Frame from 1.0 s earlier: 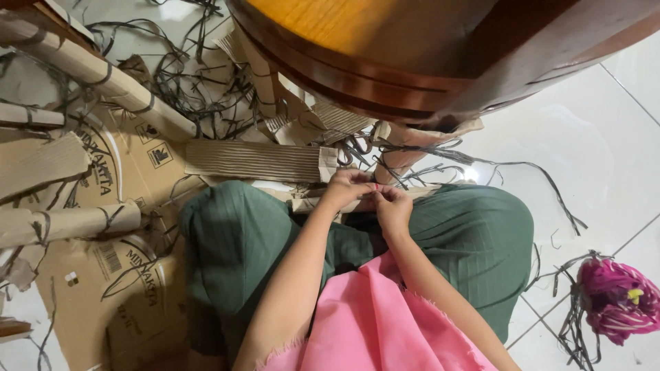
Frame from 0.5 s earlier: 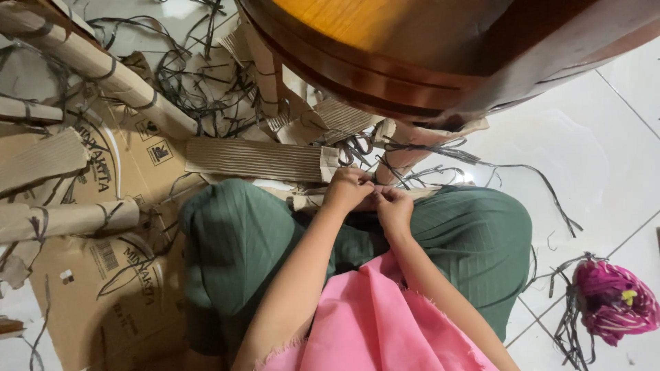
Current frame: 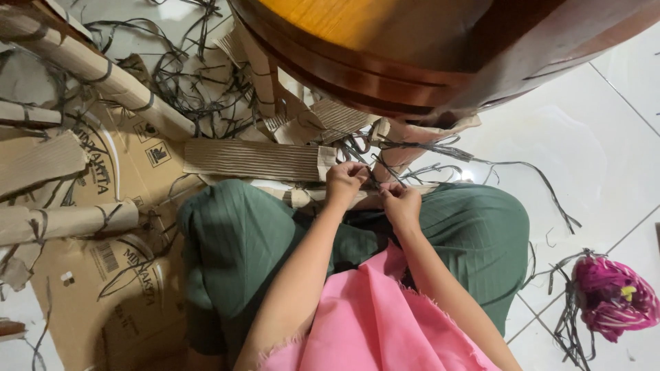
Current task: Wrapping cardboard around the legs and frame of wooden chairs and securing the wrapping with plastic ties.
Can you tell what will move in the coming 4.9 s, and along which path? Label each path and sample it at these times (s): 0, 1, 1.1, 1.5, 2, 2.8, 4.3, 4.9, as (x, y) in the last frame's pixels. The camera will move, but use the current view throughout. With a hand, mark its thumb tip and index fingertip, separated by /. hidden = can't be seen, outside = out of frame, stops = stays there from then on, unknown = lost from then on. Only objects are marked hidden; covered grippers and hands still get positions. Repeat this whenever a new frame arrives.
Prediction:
round wooden chair with bare seat: (418, 39) (418, 39) (418, 39) (418, 39) (418, 39) outside outside outside
black plastic tie: (375, 176) (383, 162) (389, 166) (399, 182) (399, 182) (399, 182) hidden hidden
left hand: (367, 171)/(369, 167) (363, 172)/(367, 149) (363, 165)/(359, 135) (376, 155)/(291, 114) (376, 137)/(351, 155) (398, 98)/(341, 74) (335, 133)/(297, 102) (313, 115)/(286, 90)
right hand: (381, 189)/(381, 186) (399, 175)/(410, 173) (408, 174)/(420, 171) (500, 128)/(539, 112) outside (654, 32)/(565, 52) (465, 127)/(508, 107) (445, 148)/(475, 138)

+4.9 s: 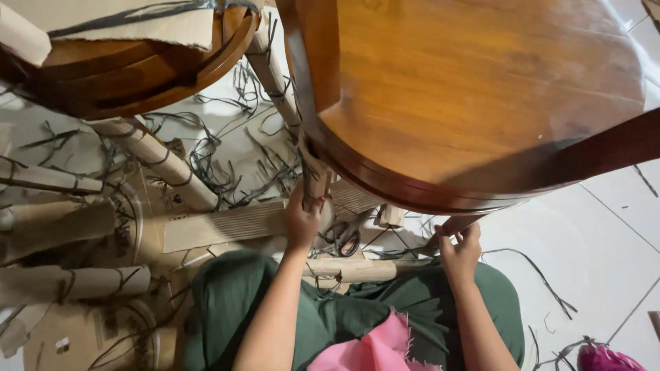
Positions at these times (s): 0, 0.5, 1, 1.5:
folded cardboard strip: (361, 269) (361, 269) (355, 268) (343, 273)
left hand: (325, 194)/(304, 174) (313, 199)/(283, 178) (333, 271)/(332, 263) (327, 288)/(323, 274)
right hand: (438, 227)/(463, 220) (422, 245)/(440, 238) (372, 287)/(369, 264) (355, 270)/(356, 263)

